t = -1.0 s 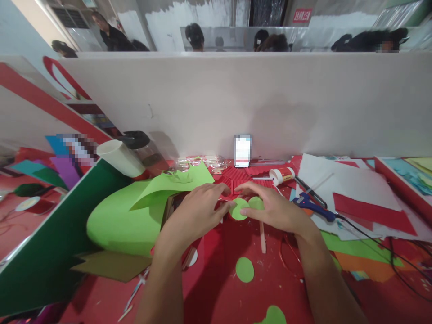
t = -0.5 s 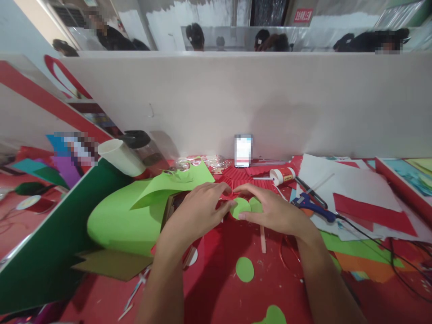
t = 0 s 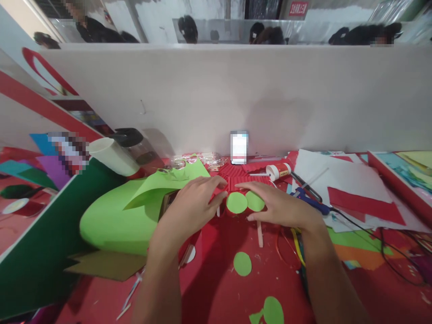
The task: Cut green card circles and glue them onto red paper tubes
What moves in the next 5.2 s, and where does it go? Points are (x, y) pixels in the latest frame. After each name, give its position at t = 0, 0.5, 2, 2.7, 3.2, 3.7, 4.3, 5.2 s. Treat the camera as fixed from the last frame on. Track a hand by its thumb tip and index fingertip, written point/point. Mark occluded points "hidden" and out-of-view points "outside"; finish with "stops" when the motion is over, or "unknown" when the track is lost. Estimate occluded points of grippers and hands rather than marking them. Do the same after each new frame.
left hand: (222, 193)/(225, 190) (189, 183)/(198, 183) (199, 190)/(206, 189) (218, 198)/(224, 194) (221, 198)/(219, 207) (198, 175)/(198, 176) (175, 177)/(174, 180) (187, 188)/(196, 181)
right hand: (249, 218)/(235, 187) (256, 207)/(246, 179) (262, 199)/(252, 176) (262, 201)/(253, 178) (263, 200)/(253, 177) (263, 199)/(253, 178) (264, 200)/(253, 176) (275, 204)/(264, 176)

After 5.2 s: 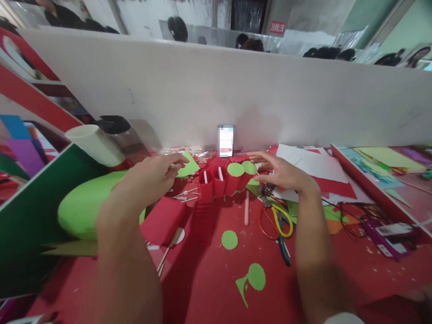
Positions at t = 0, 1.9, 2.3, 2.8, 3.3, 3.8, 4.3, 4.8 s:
green card circle: (229, 239) (229, 239) (231, 239) (231, 224) (230, 218) (230, 220) (231, 224) (226, 232)
green card circle: hidden (265, 193) (245, 226) (231, 220) (230, 216) (230, 219) (233, 223) (237, 215)
right hand: (256, 179)/(247, 157) (269, 192)/(268, 194) (250, 225)/(246, 223) (235, 222)/(232, 215) (235, 216)/(236, 219) (234, 218)/(234, 221) (237, 220)/(239, 222) (241, 212)/(241, 215)

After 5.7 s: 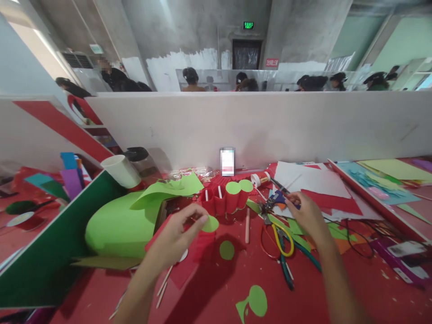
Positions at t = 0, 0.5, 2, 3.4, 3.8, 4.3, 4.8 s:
blue hot glue gun: (279, 199) (278, 198) (236, 173) (238, 173) (241, 171) (244, 172) (246, 173)
green card circle: (209, 223) (203, 192) (199, 194) stops
left hand: (210, 217)/(207, 224) (210, 183)/(203, 191) (204, 185)/(199, 191) stops
right hand: (286, 200)/(288, 199) (278, 199)/(283, 202) (231, 177)/(239, 186) (234, 176)/(242, 184) (237, 174)/(247, 185) (240, 174)/(252, 185) (242, 176)/(253, 187)

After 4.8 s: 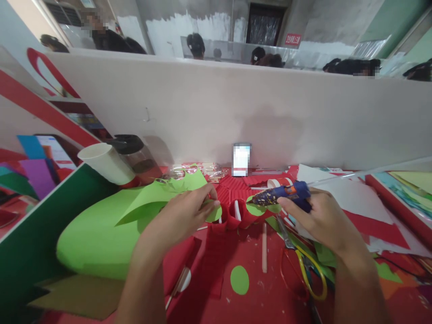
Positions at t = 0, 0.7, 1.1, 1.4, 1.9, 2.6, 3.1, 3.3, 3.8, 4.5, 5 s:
blue hot glue gun: (284, 194) (286, 199) (286, 201) (286, 201) (285, 202) (281, 207) (276, 208) (272, 207) (267, 204) (266, 204) (271, 206)
right hand: (278, 198)/(288, 212) (279, 204)/(285, 214) (278, 208)/(284, 217) (277, 207)/(281, 213) (276, 208)/(280, 213) (274, 213)/(279, 219) (267, 214)/(276, 221) (265, 212)/(272, 219) (260, 208)/(269, 214) (259, 208)/(267, 216) (263, 211)/(266, 216)

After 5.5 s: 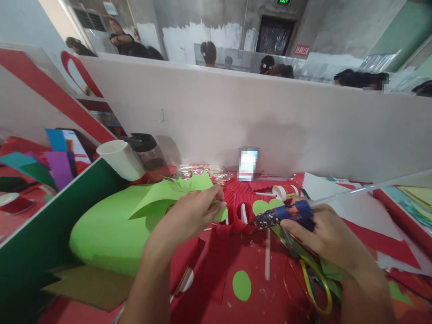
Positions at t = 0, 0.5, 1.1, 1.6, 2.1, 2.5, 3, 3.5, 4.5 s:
blue hot glue gun: (288, 214) (282, 202) (283, 205) (283, 204) (287, 212) (289, 210) (288, 217) (291, 216) (307, 228)
right hand: (279, 219)/(288, 229) (275, 205)/(282, 214) (276, 209)/(283, 219) (275, 208)/(285, 219) (279, 217)/(291, 229) (280, 215)/(290, 226) (280, 222)/(291, 232) (284, 221)/(285, 223) (309, 248)/(300, 223)

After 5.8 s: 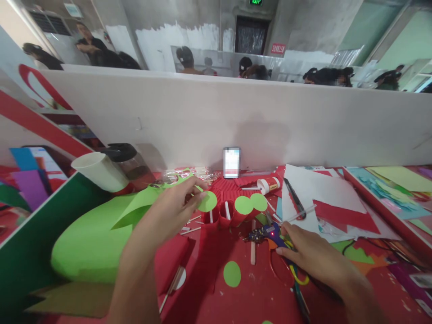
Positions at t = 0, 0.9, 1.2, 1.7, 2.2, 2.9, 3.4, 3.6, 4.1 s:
blue hot glue gun: (272, 235) (259, 235) stops
green card circle: (207, 202) (232, 209) stops
left hand: (207, 193)/(205, 196) (229, 199)/(229, 205) (227, 197)/(227, 201) (228, 199)/(230, 200) (223, 193)/(221, 194) (206, 186)/(204, 194) (211, 188)/(200, 199) (202, 191)/(196, 200) (185, 207)/(188, 215)
right hand: (281, 245)/(280, 235) (240, 219)/(235, 194) (241, 216)/(234, 194) (241, 216)/(234, 194) (241, 216)/(232, 195) (241, 220)/(230, 197) (243, 217)/(229, 203) stops

